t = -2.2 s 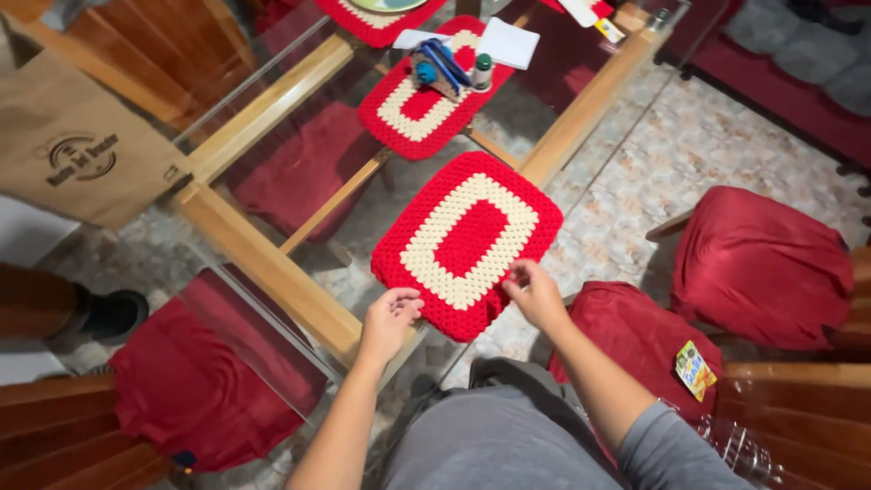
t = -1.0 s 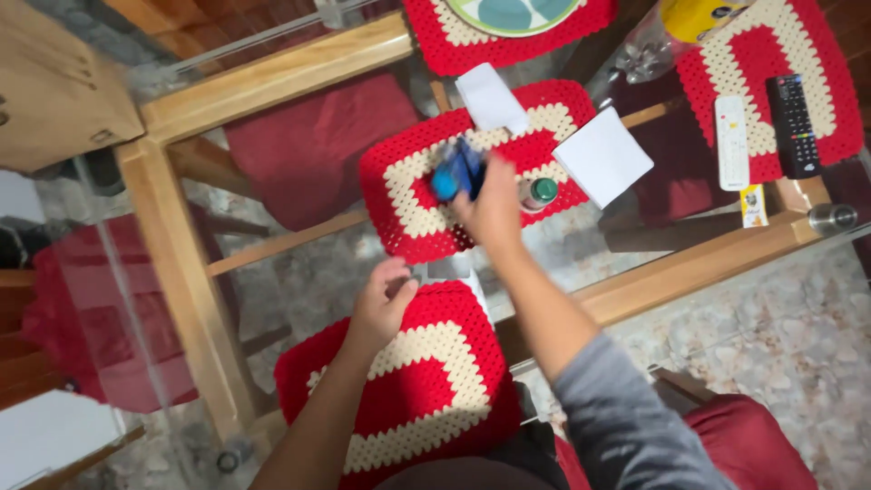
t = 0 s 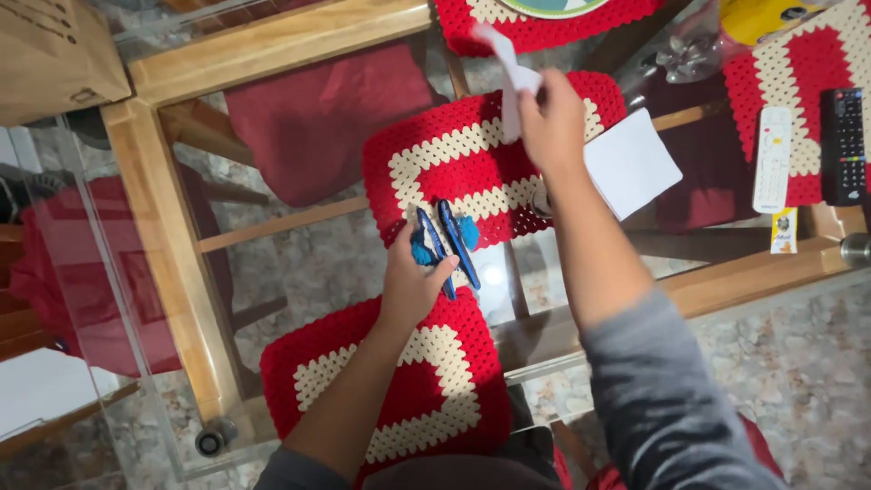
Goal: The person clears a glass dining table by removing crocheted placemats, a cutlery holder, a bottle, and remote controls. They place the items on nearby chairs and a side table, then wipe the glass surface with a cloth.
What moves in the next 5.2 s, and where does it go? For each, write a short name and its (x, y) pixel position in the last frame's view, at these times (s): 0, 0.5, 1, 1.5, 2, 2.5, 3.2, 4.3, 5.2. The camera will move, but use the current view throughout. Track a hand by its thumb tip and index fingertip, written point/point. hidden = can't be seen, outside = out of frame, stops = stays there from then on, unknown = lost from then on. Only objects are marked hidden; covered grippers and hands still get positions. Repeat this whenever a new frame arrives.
blue napkin holder: (445, 245) (432, 214) (449, 245) (449, 245) (449, 245) (442, 229) (449, 227) (441, 228) outside
single white paper napkin: (508, 79) (466, 270) (418, 289) (350, 299) (271, 273) (265, 266) stops
stack of white paper napkins: (631, 163) (631, 163) (628, 149) (660, 165) (480, 227) (448, 240) (422, 235) (435, 216) outside
left hand: (450, 263)/(412, 228) (448, 276)/(429, 247) (414, 291)/(394, 266) (328, 304)/(305, 281) (251, 267)/(195, 249) (442, 278)/(432, 254) (428, 264)/(426, 251) (442, 247)/(424, 233) outside
right hand: (526, 94)/(530, 87) (557, 235)/(564, 239) (608, 196)/(623, 157) (657, 211)/(668, 185) (506, 247)/(505, 221) (448, 288)/(449, 251) (418, 279)/(428, 245) (444, 250)/(444, 230) outside

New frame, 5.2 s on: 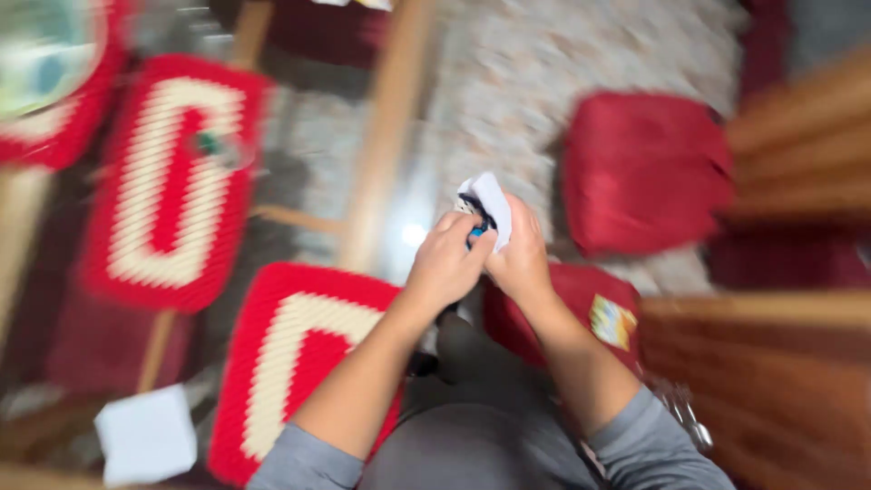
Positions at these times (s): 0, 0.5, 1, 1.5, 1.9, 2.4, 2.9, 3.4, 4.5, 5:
long red and cream crocheted placemat: (177, 184) (177, 184) (177, 184) (177, 184) (177, 184) (177, 184) (166, 176) (189, 162) (296, 248) (262, 188)
blue napkin holder: (475, 225) (613, 343) (610, 346) (612, 341) (612, 341) (612, 341) (612, 341) (612, 341) (612, 341) hidden
stack of white paper napkins: (490, 204) (638, 338) (657, 355) (643, 362) stops
small shaker bottle with green cap: (220, 148) (220, 148) (220, 148) (220, 148) (220, 148) (207, 150) (296, 161) (532, 206) (565, 346) hidden
left hand: (493, 237)/(481, 226) (565, 322)/(561, 303) (532, 325)/(529, 302) (502, 321)/(502, 297) (300, 339)/(295, 322) (237, 347)/(234, 348) (204, 270)/(177, 258) (196, 229)/(179, 213) (335, 340)/(323, 314) (215, 201)/(203, 178)
right hand: (470, 237)/(495, 194) (608, 341)/(644, 342) (628, 343)/(664, 366) (605, 286)/(638, 271) (376, 268)/(371, 251) (206, 173)/(174, 129) (283, 177)/(269, 144) (516, 214)/(533, 189) (561, 346)/(579, 342) (390, 265)/(404, 202)

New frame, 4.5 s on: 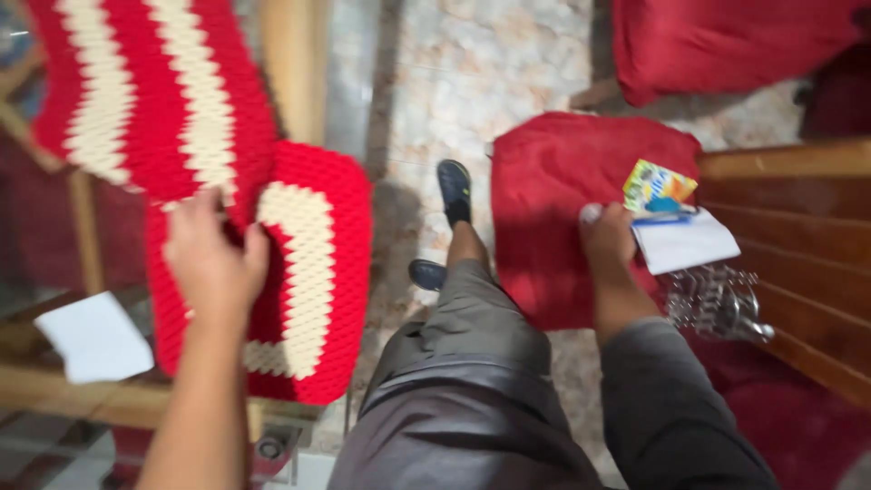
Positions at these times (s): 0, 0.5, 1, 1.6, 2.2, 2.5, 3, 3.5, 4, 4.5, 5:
long red and cream crocheted placemat: (157, 95) outside outside hidden outside (184, 299) (293, 259) (272, 276) (255, 274) (229, 241) (229, 241)
left hand: (249, 229)/(219, 194) outside unknown
right hand: (586, 218)/(610, 213) (255, 101)/outside unknown

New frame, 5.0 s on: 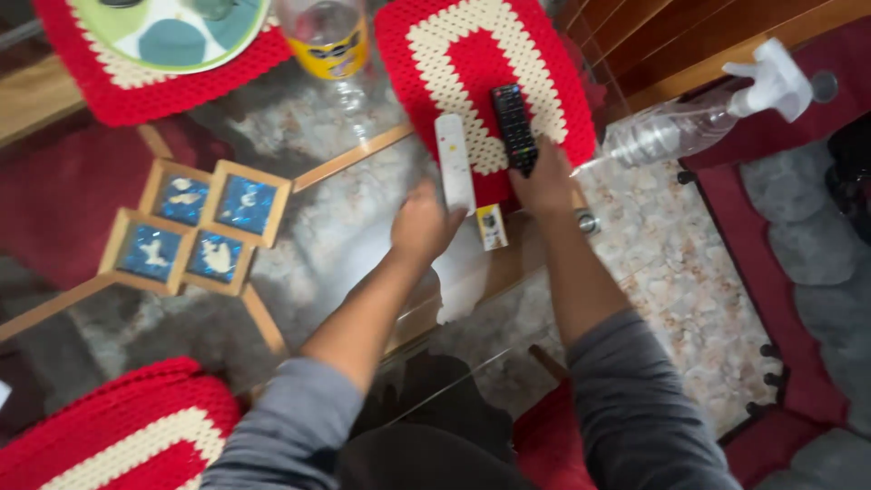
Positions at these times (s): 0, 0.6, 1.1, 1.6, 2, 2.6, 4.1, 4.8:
red and cream crocheted placemat: (483, 88) (483, 88) (488, 83) (489, 83) (485, 100) (172, 202) outside (121, 489)
white remote control: (455, 163) (414, 214) (404, 229) stops
black remote control: (514, 129) (552, 255) stops
small yellow and white packet: (491, 227) (491, 227) (482, 220) (494, 269) stops
left hand: (462, 216)/(429, 184) (445, 240)/(397, 203) (464, 180)/(430, 162) (457, 149)/(443, 146) (492, 73)/(497, 40) outside outside outside
right hand: (513, 171)/(540, 141) (554, 292)/(574, 264) (486, 227)/(495, 213) (530, 205)/(537, 186) (517, 253)/(518, 239) (209, 273)/(176, 232) outside outside/(224, 449)

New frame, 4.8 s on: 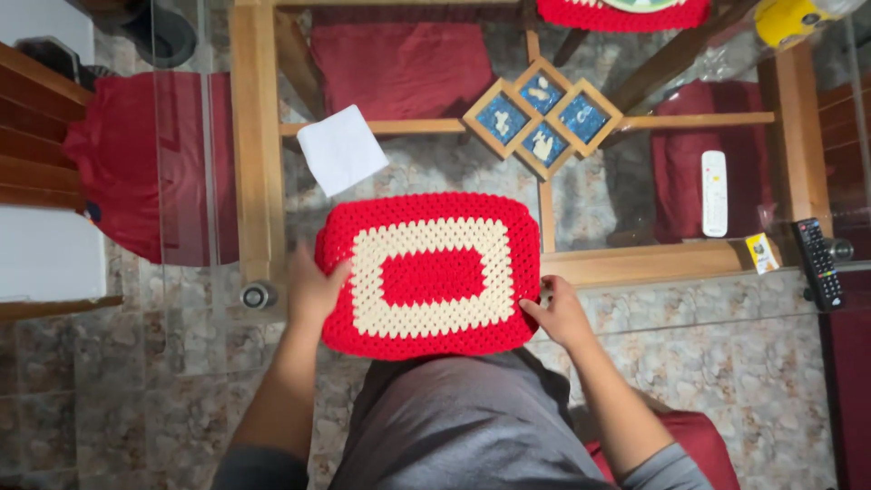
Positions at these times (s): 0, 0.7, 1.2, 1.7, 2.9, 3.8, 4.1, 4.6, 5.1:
red and cream crocheted placemat: hidden (429, 265) (476, 252) outside outside outside hidden hidden hidden
left hand: (346, 260)/(308, 239) (400, 259)/(393, 267) (488, 280)/(464, 247) outside outside outside outside (740, 269)/(739, 258) (689, 272)/(682, 261)
right hand: (519, 299)/(539, 279) (441, 326)/(447, 289) (538, 306)/(533, 277) outside/(870, 320) outside (744, 465)/(733, 462) outside (822, 273)/(817, 265) (774, 160)/(778, 141)

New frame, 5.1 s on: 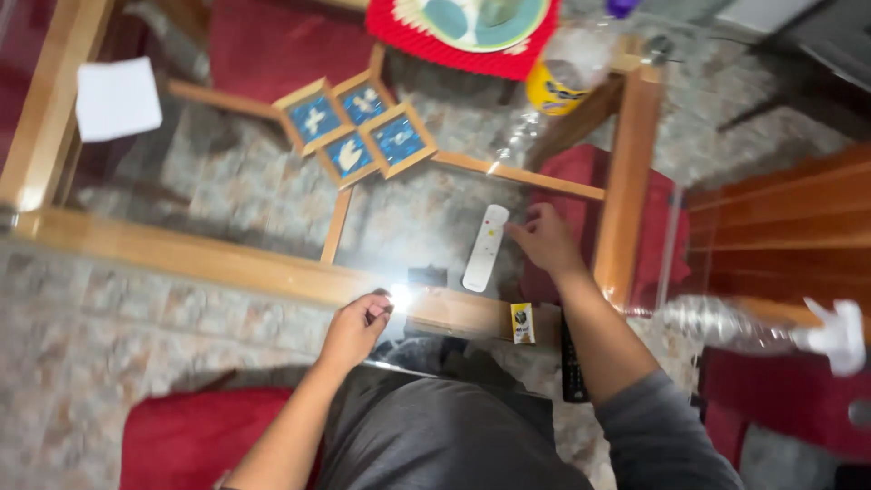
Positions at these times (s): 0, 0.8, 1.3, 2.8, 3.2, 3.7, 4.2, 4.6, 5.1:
white remote control: (486, 248) (448, 283) (411, 300) outside outside outside outside outside outside
black remote control: (573, 365) (573, 365) (580, 351) outside outside outside outside outside outside
left hand: (384, 320)/(387, 307) (461, 316)/(456, 298) (425, 320)/(417, 315) outside outside outside outside outside outside
right hand: (508, 231)/(532, 215) (447, 292)/(454, 271) (562, 346)/(599, 326) outside outside outside outside outside outside

